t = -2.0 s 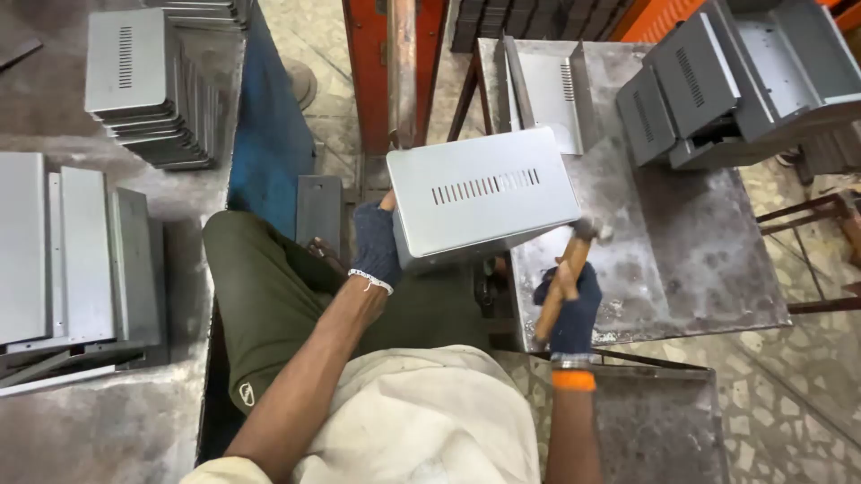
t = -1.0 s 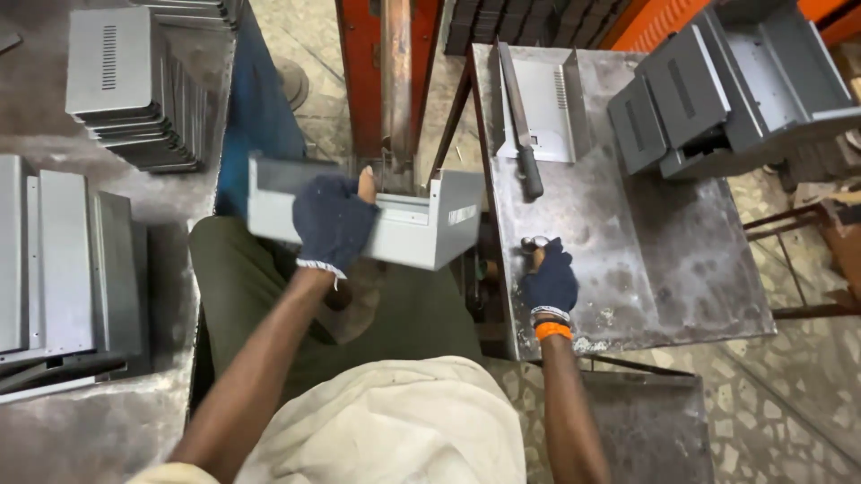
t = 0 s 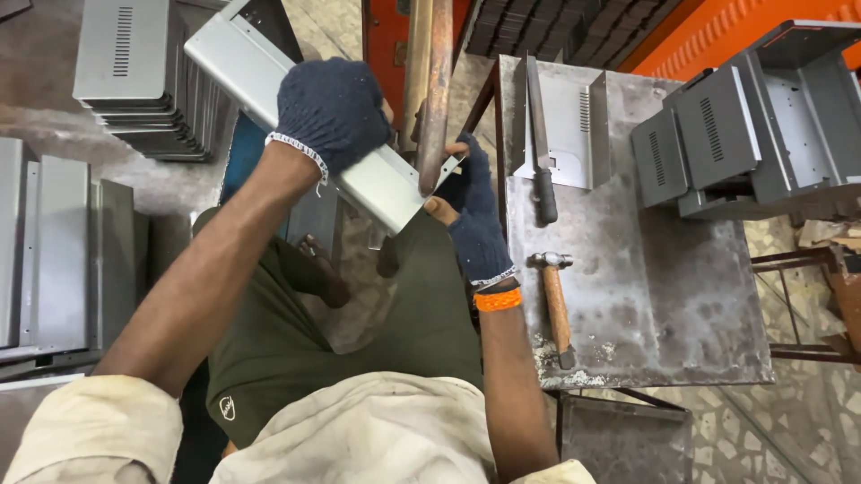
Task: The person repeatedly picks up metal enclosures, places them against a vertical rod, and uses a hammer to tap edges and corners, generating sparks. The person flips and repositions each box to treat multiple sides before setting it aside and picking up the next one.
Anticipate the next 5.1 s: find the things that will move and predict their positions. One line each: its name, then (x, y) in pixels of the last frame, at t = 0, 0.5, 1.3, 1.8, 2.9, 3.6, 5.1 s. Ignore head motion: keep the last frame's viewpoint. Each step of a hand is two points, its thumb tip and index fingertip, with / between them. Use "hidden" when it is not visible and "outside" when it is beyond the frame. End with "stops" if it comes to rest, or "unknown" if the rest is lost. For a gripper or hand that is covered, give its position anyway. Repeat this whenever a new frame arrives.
grey metal enclosure with vented end: (323, 128) (318, 130) (344, 111) (347, 113) (587, 279) (657, 288) (657, 288)
grey sheet-metal enclosure body: (9, 242) (9, 242) (9, 242) (9, 242) (9, 242) (9, 242) (109, 120)
left hand: (377, 107)/(360, 107) (379, 116)/(366, 107) (391, 101)/(385, 87) (390, 111)/(384, 103) (660, 369)/(677, 340) (417, 210)/(427, 202) (112, 118)/(28, 22)
right hand: (420, 200)/(446, 150) (418, 204)/(444, 154) (508, 151)/(457, 150) (510, 168)/(459, 161) (738, 320)/(690, 334) (529, 249)/(530, 236) (225, 186)/(216, 113)

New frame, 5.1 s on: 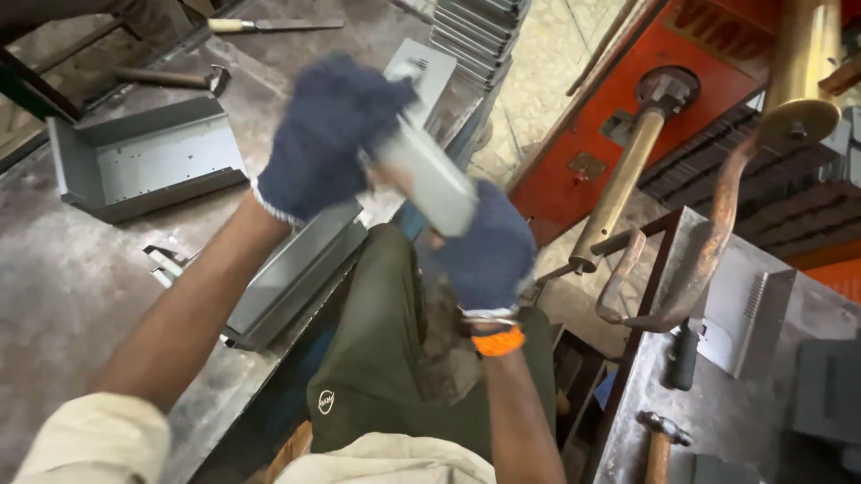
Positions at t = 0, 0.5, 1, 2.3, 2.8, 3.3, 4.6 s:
grey sheet-metal enclosure body: (424, 175) (490, 234) (552, 171) (691, 343) (700, 349) (754, 320) (741, 291)
grey vented end panel: (420, 74) (398, 70) (364, 114) (527, 298) (537, 289) (578, 249) (577, 253)
left hand: (407, 160)/(413, 85) (397, 82)/(358, 73) (383, 99)/(404, 98) (525, 285)/(532, 309) (548, 288)/(554, 291) (588, 333)/(572, 253) (604, 348)/(582, 240)
right hand: (440, 237)/(474, 183) (483, 297)/(522, 282) (489, 239)/(582, 230) (627, 386)/(624, 373) (634, 400)/(631, 377) (687, 317)/(692, 319) (661, 328)/(665, 318)

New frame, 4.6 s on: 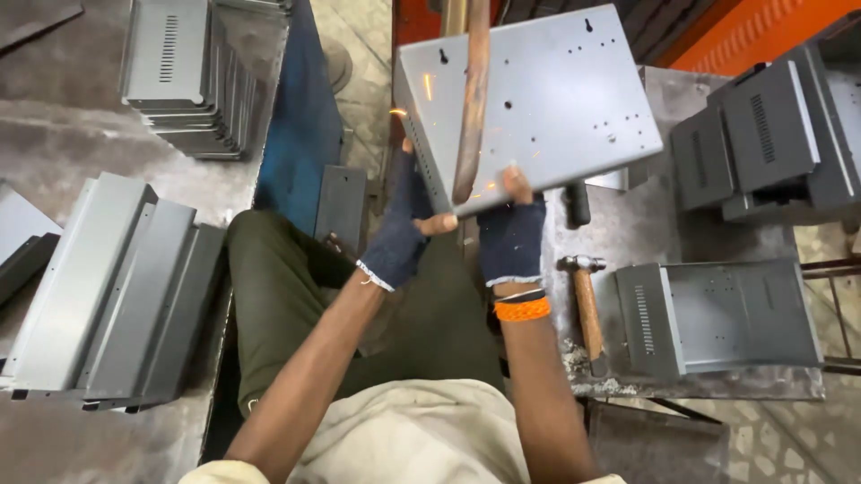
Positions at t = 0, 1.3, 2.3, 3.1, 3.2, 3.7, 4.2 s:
grey sheet-metal enclosure body: (531, 108) (490, 95) (533, 124) (547, 111) (544, 104) (528, 93) (520, 99)
grey vented end panel: (420, 148) (397, 163) (493, 232) (502, 225) (501, 214) (518, 207) (496, 216)
left hand: (461, 220)/(404, 131) (361, 87)/(374, 68) (429, 164)/(446, 150) (431, 160)/(455, 154) (431, 160)/(451, 145) (478, 196)/(455, 141) (447, 204)/(422, 140)
right hand: (512, 179)/(516, 169) (512, 163)/(502, 158) (574, 190)/(554, 174) (602, 172)/(601, 158) (601, 163)/(585, 153) (588, 140)/(566, 137) (578, 147)/(567, 140)

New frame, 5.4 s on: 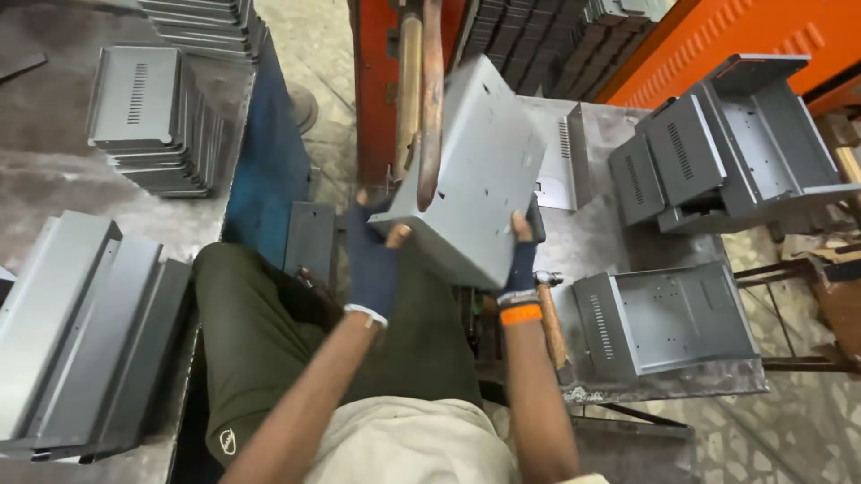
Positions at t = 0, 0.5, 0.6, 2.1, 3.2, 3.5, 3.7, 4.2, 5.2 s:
wooden-handled ball-peen hammer: (552, 323) (552, 323) (552, 323) (552, 323) (552, 323) (552, 323) (552, 323) (523, 352) (465, 414)
grey sheet-metal enclosure body: (478, 172) (451, 222) (460, 214) (512, 204) (482, 244) (441, 300) (437, 295) (472, 314) (487, 286)
grey vented end panel: (437, 253) (397, 203) (393, 196) (406, 228) (379, 256) (438, 274) (456, 276) (485, 290) (498, 230)
left hand: (410, 228)/(362, 195) (427, 196)/(398, 149) (422, 196)/(393, 138) (422, 243)/(406, 188) (295, 211)/(340, 195) (348, 263)/(357, 266) (364, 231)/(364, 254) (388, 274)/(389, 295) (414, 245)/(417, 264)
right hand: (507, 197)/(512, 190) (453, 173)/(467, 200) (458, 161)/(467, 180) (477, 182)/(484, 191) (465, 201)/(474, 222) (526, 253)/(516, 251) (564, 253)/(510, 243) (544, 251)/(546, 248) (451, 378)/(469, 365)

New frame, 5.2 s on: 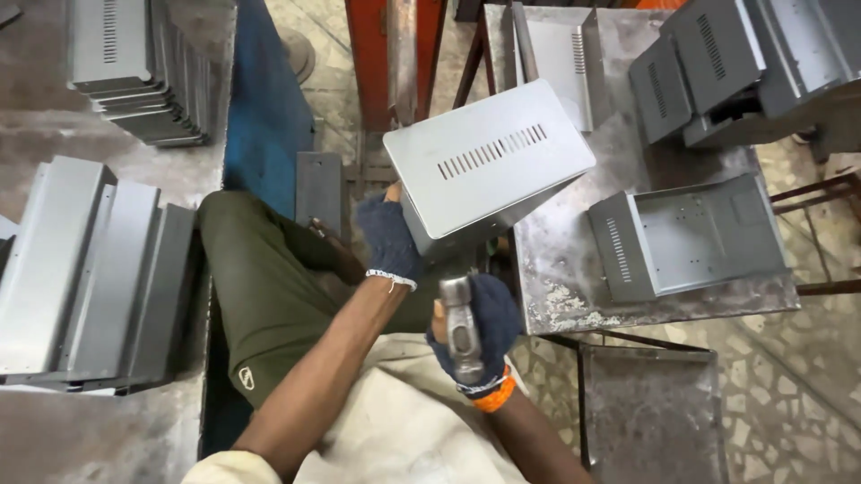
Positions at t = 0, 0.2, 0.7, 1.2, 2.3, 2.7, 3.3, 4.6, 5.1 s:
wooden-handled ball-peen hammer: (459, 329) (451, 294) (482, 274) (532, 228) (563, 248) stops
grey sheet-metal enclosure body: (482, 215) (472, 209) (472, 209) (409, 203) (295, 60) (296, 64) (299, 66) (302, 58) (344, 128)
grey vented end panel: (490, 155) (484, 151) (486, 147) (478, 171) (424, 141) (426, 144) (426, 138) (430, 134) (462, 173)
left hand: (403, 178)/(408, 198) (409, 181)/(416, 196) (413, 186)/(418, 206) (384, 174)/(392, 208) (362, 77)/(347, 77) (363, 77)/(351, 78) (366, 78)/(353, 74) (376, 79)/(368, 72) (396, 116)/(380, 145)
right hand: (444, 298)/(461, 283) (424, 261)/(445, 251) (455, 250)/(472, 242) (519, 224)/(540, 231) (412, 150)/(433, 90) (407, 154)/(433, 94) (410, 152)/(430, 97) (486, 93)/(435, 94) (482, 120)/(453, 137)

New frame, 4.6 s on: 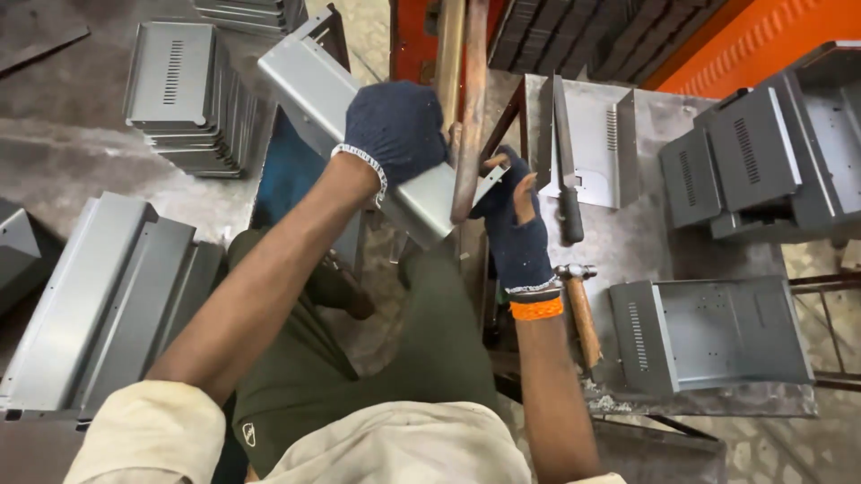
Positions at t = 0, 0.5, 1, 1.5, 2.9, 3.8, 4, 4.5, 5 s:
grey sheet-metal enclosure body: (370, 134) (401, 204) (699, 299) (755, 303) hidden (630, 358) stops
grey vented end panel: (474, 199) (503, 242) (780, 395) (789, 386) hidden hidden hidden (781, 414) (781, 414)
grey sheet-metal enclosure body: (78, 302) (78, 302) hidden hidden (259, 127) (428, 42) (571, 99) (533, 175) (526, 196)
grey vented end panel: (172, 73) (172, 73) (172, 73) (172, 73) (172, 73) (136, 116) (279, 230) (379, 213) (414, 232)
left hand: (427, 140)/(419, 132) (443, 180)/(423, 204) (726, 369)/(755, 353) (623, 313)/(644, 307) (70, 106)/(64, 88) (46, 125)/(33, 100) (205, 179)/(219, 161) (347, 195)/(403, 212) (397, 213)/(421, 235)
right hand: (536, 174)/(484, 163) (528, 197)/(496, 205) outside/(835, 362) (751, 342)/(748, 358) (298, 205)/(331, 146) (398, 179)/(470, 134) (641, 180)/(630, 211) (552, 212)/(537, 204) (493, 253)/(504, 237)

